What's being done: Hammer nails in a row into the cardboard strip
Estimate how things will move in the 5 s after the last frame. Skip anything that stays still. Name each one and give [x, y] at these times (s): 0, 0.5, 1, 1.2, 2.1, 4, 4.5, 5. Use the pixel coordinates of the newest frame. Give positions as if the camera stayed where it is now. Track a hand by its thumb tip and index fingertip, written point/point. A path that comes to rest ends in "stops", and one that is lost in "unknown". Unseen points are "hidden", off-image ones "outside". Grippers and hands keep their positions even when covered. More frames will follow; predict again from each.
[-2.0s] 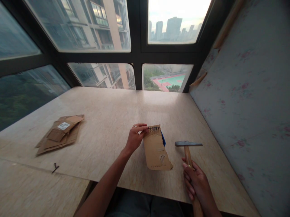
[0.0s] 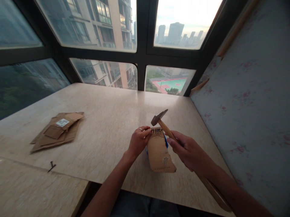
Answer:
wooden-handled hammer: [171, 136] [171, 139] [171, 136] [171, 137] [198, 168] hidden hidden [200, 171]
small black nail: [52, 168] [52, 168] [52, 168] [52, 168] [52, 168] [47, 170] [40, 174] [70, 153]
left hand: [151, 132]/[154, 132] [151, 133]/[155, 133] [151, 133]/[155, 132] [152, 132]/[155, 132] [103, 152]/[104, 148] [44, 175]/[51, 172] [42, 171]/[42, 173] [75, 153]/[75, 152]
right hand: [168, 140]/[162, 135] [168, 142]/[162, 139] [169, 139]/[162, 134] [169, 140]/[162, 136] [195, 177]/[189, 164] unknown

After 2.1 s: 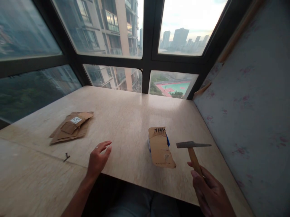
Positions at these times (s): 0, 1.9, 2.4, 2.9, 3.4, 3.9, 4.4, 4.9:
small black nail: [67, 159] [62, 160] [58, 162] [86, 144] [143, 131] [150, 129] [152, 129] [153, 130]
left hand: [110, 147]/[111, 143] [60, 164]/[65, 163] [59, 160]/[59, 161] [89, 144]/[89, 143] [144, 133]/[143, 132] [151, 130]/[151, 129] stops

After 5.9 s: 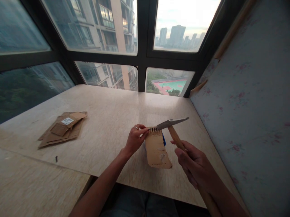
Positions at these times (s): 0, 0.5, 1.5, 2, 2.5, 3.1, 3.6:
wooden-handled hammer: [180, 145] [172, 137] [163, 137] [166, 138] [170, 143] [179, 159] [181, 157]
left hand: [148, 132]/[150, 131] [148, 131]/[150, 130] [148, 132]/[150, 132] [148, 131]/[150, 131] [149, 131]/[150, 130] [153, 131]/[153, 128] [155, 132]/[156, 130]
right hand: [177, 148]/[171, 142] [166, 140]/[163, 136] [160, 139]/[155, 136] [163, 141]/[158, 137] [166, 147]/[161, 141] [169, 160]/[175, 155] [171, 156]/[176, 151]

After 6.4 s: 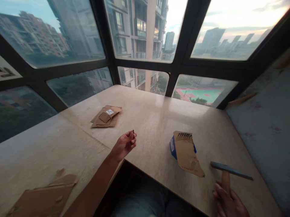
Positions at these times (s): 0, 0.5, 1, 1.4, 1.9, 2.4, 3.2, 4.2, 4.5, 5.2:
wooden-handled hammer: [226, 184] [224, 185] [225, 184] [225, 184] [225, 184] [225, 184] [233, 175] [198, 140] [197, 143] [200, 147]
small black nail: [133, 132] [173, 130] [178, 131] [178, 131] [178, 132] [178, 132] stops
left hand: [134, 134]/[134, 134] [172, 132]/[172, 133] [177, 132]/[178, 133] [176, 132]/[178, 133] [175, 133]/[179, 133] [175, 133]/[178, 134] [175, 133]/[177, 134] [176, 133]/[178, 134] [177, 135]/[178, 134] [178, 135]/[177, 136]
right hand: [217, 184]/[215, 184] [216, 181]/[215, 181] [216, 179]/[216, 180] [216, 179]/[215, 180] [216, 179]/[216, 180] [216, 179]/[216, 179] [224, 172]/[221, 169] [194, 141]/[189, 140] [193, 142]/[189, 142] [196, 145]/[190, 144]

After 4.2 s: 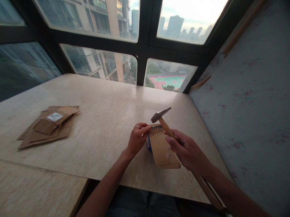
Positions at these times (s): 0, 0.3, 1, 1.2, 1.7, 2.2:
wooden-handled hammer: [171, 135] [171, 136] [173, 140] [175, 140] [186, 144] [188, 164]
left hand: [150, 129]/[152, 129] [151, 131]/[152, 129] [152, 130]/[151, 132] [152, 131]/[151, 131] [148, 137]/[143, 128] [153, 141]/[147, 131]
right hand: [167, 138]/[162, 135] [167, 138]/[163, 136] [170, 140]/[164, 138] [171, 140]/[165, 138] [183, 145]/[178, 142] [185, 166]/[180, 160]

